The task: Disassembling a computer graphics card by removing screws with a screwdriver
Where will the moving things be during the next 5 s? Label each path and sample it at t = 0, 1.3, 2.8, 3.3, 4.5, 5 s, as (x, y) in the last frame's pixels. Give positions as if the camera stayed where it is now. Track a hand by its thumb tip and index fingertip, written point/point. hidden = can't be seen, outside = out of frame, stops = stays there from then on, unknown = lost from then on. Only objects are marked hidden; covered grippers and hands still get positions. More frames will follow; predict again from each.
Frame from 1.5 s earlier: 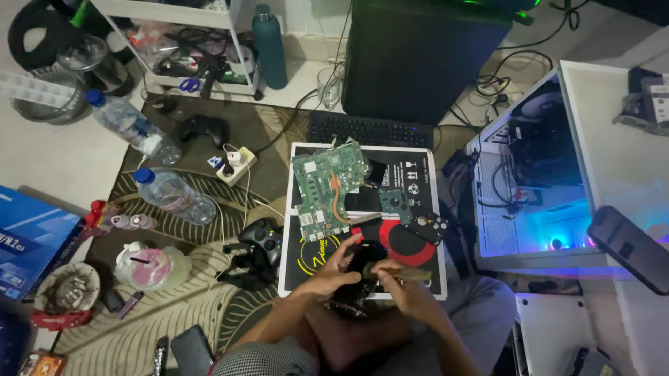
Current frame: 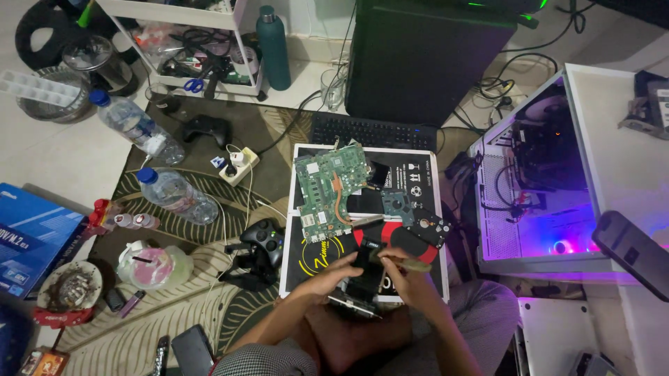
small wooden-handled brush: (402, 262) (395, 274) (389, 280) (395, 274) stops
right hand: (384, 262)/(377, 258) (375, 274)/(367, 272) (372, 284)/(365, 287) (378, 275)/(372, 273) stops

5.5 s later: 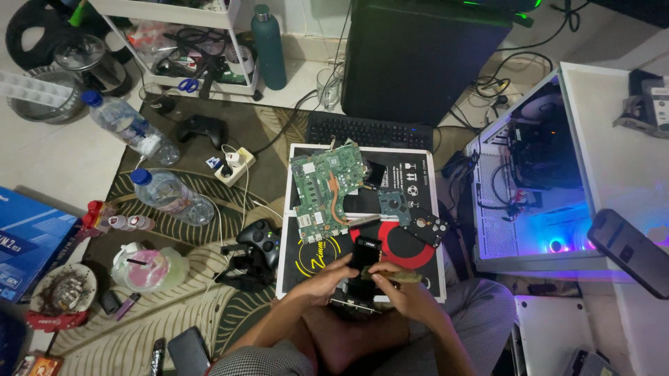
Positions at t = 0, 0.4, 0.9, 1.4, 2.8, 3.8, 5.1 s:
left hand: (356, 272)/(353, 256) (357, 273)/(353, 254) (357, 272)/(352, 256) (357, 272)/(359, 254) (360, 283)/(363, 255) (361, 284)/(367, 264) (359, 283)/(368, 258)

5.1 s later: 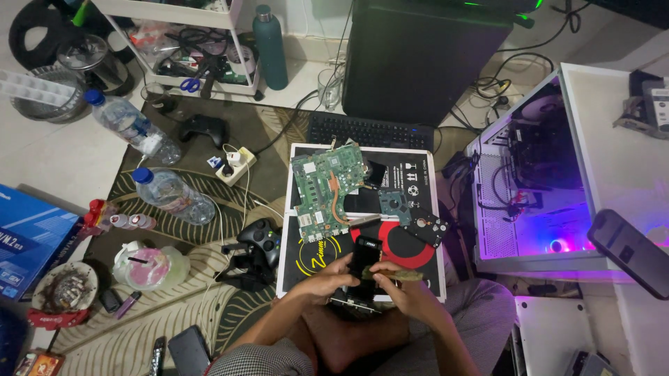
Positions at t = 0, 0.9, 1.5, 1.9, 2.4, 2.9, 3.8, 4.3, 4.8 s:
left hand: (359, 282)/(369, 257) (359, 284)/(368, 258) (358, 283)/(368, 256) (358, 284)/(358, 255) (356, 281)/(351, 256) (356, 270)/(354, 256) stops
right hand: (378, 278)/(371, 272) (377, 278)/(371, 274) (378, 268)/(372, 262) (371, 274)/(365, 274) (375, 268)/(368, 273) (365, 285)/(358, 291) (372, 270)/(365, 271) (366, 289)/(359, 290) (374, 269)/(366, 270)

